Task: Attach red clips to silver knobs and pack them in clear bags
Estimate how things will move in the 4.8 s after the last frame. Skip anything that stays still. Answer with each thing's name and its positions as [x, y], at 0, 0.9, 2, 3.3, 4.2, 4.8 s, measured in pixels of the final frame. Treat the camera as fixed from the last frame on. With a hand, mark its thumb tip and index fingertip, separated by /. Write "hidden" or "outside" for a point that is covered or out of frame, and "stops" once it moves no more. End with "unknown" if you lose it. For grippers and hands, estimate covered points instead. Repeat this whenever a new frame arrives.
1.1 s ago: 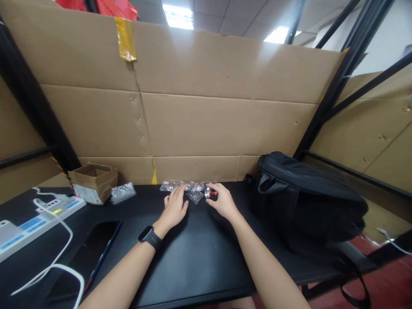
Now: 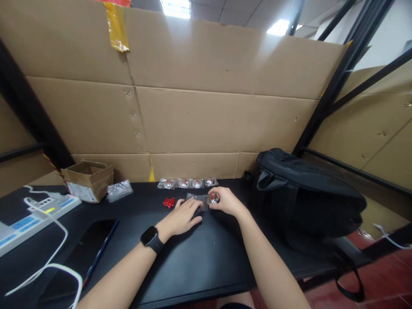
silver knob with red clip: [213, 198] [202, 204] [199, 198] [197, 197] [199, 202] [197, 202]
left hand: [202, 218]/[206, 208] [197, 217]/[204, 210] [197, 217]/[204, 209] [192, 204]/[193, 204] [193, 199]/[195, 195] [196, 207]/[197, 202]
right hand: [211, 206]/[208, 195] [208, 206]/[205, 203] [204, 200]/[205, 194] [205, 205]/[203, 199] [208, 200]/[202, 200] [202, 202]/[198, 200]

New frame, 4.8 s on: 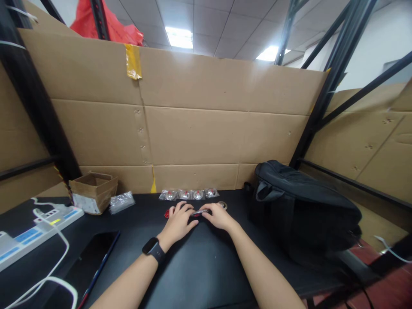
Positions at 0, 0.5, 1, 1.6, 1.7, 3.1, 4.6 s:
silver knob with red clip: [198, 214] [174, 194] [169, 194] stops
small clear plastic bag: [197, 215] [174, 193] [169, 194] stops
round silver knob: hidden hidden [220, 206] [221, 204] [221, 205] [192, 209] [192, 209]
left hand: [197, 219]/[197, 213] [173, 194]/[171, 193] [169, 197]/[168, 197] [172, 215]/[172, 217] [172, 215]/[172, 217] [189, 210]/[191, 210] [192, 212]/[192, 209]
right hand: [203, 214]/[199, 212] [211, 203]/[209, 198] [220, 211]/[217, 202] [223, 209]/[219, 203] [223, 210]/[219, 203] [193, 219]/[194, 203] [192, 219]/[194, 205]

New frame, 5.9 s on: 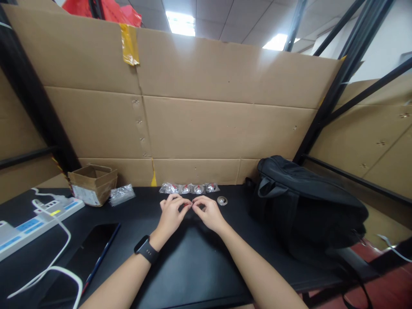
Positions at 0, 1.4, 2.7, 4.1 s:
round silver knob: [192, 204] [200, 211] [203, 209] [203, 209]
round silver knob: [222, 201] hidden [222, 199] [190, 205]
small red clip: [192, 204] [201, 205] [204, 208] hidden
left hand: [189, 205]/[191, 206] [196, 217]/[198, 216] [182, 205]/[183, 207] [188, 206]/[190, 209]
right hand: [194, 207]/[192, 209] [203, 205]/[202, 207] [223, 203]/[219, 198] [189, 212]/[192, 201]

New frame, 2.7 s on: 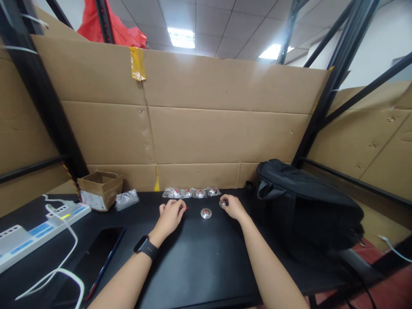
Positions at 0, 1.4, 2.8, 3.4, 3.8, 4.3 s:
round silver knob: [223, 203] [192, 208] [193, 207] [195, 210] [188, 216] [188, 214]
left hand: [185, 209]/[185, 211] [191, 210]/[193, 213] [192, 210]/[193, 212] [195, 211]/[197, 210] [191, 214]/[193, 215] [189, 212]/[189, 214]
right hand: [224, 207]/[221, 201] [191, 215]/[194, 205] [193, 211]/[193, 207] [198, 210]/[197, 212] [207, 206]/[203, 203] [207, 213]/[204, 213]

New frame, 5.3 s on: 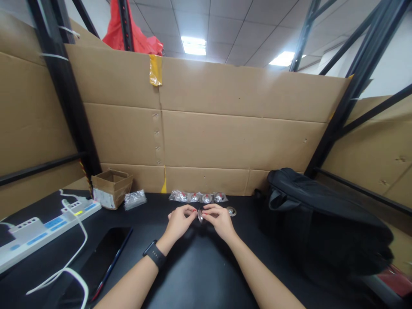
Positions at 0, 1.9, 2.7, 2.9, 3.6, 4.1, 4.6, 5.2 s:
round silver knob: [201, 215] [213, 210] [214, 210] [215, 209] [226, 202] [218, 214] [215, 223] [208, 224]
round silver knob: [199, 215] [211, 210] [213, 209] [213, 209] [225, 201] [216, 213] [214, 223] [207, 224]
small clear plastic bag: hidden [136, 192] [141, 201] [142, 203] [201, 213] [203, 220] [202, 216] [202, 214]
stack of clear plastic bags: [135, 199] [137, 194] [141, 206] [141, 208] [134, 211] stops
small red clip: [196, 213] [206, 210] [207, 210] [208, 210] hidden hidden hidden hidden
left hand: [196, 212]/[197, 213] [141, 198]/[140, 197] unknown
right hand: [203, 215]/[202, 213] [209, 214]/[210, 204] [210, 214]/[211, 204] [211, 214]/[211, 204] [221, 206]/[223, 198] [215, 221]/[216, 213] [211, 237]/[210, 224] [205, 235]/[208, 227]

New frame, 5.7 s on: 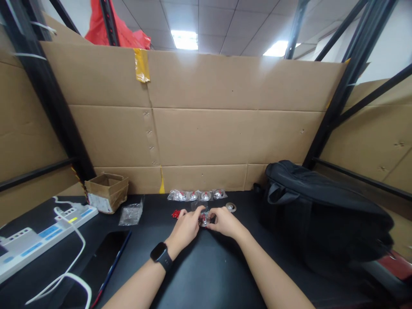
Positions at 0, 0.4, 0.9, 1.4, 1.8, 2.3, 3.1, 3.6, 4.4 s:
round silver knob: [205, 219] [204, 218] [203, 213] [204, 213] [208, 210] [207, 213] [205, 217] [204, 215] [218, 193]
round silver knob: [204, 219] [204, 218] [203, 213] [203, 213] [207, 210] [206, 213] [204, 217] [204, 215] [217, 193]
small clear plastic bag: [200, 211] [199, 210] [200, 210] [200, 213] [206, 217] [208, 219] [205, 215] [204, 216] [217, 193]
left hand: [197, 221]/[206, 209] [196, 224]/[204, 210] [197, 224]/[205, 209] [200, 226]/[203, 207] [200, 231]/[207, 208] [198, 221]/[204, 214] [200, 219]/[204, 213] [199, 217]/[202, 218] [178, 208]/[182, 207]
right hand: [209, 227]/[209, 221] [210, 225]/[207, 215] [205, 219]/[208, 209] [208, 217]/[209, 208] [207, 214]/[210, 206] [217, 221]/[212, 213] [213, 217]/[208, 206] [211, 214]/[206, 214] [219, 194]/[220, 188]

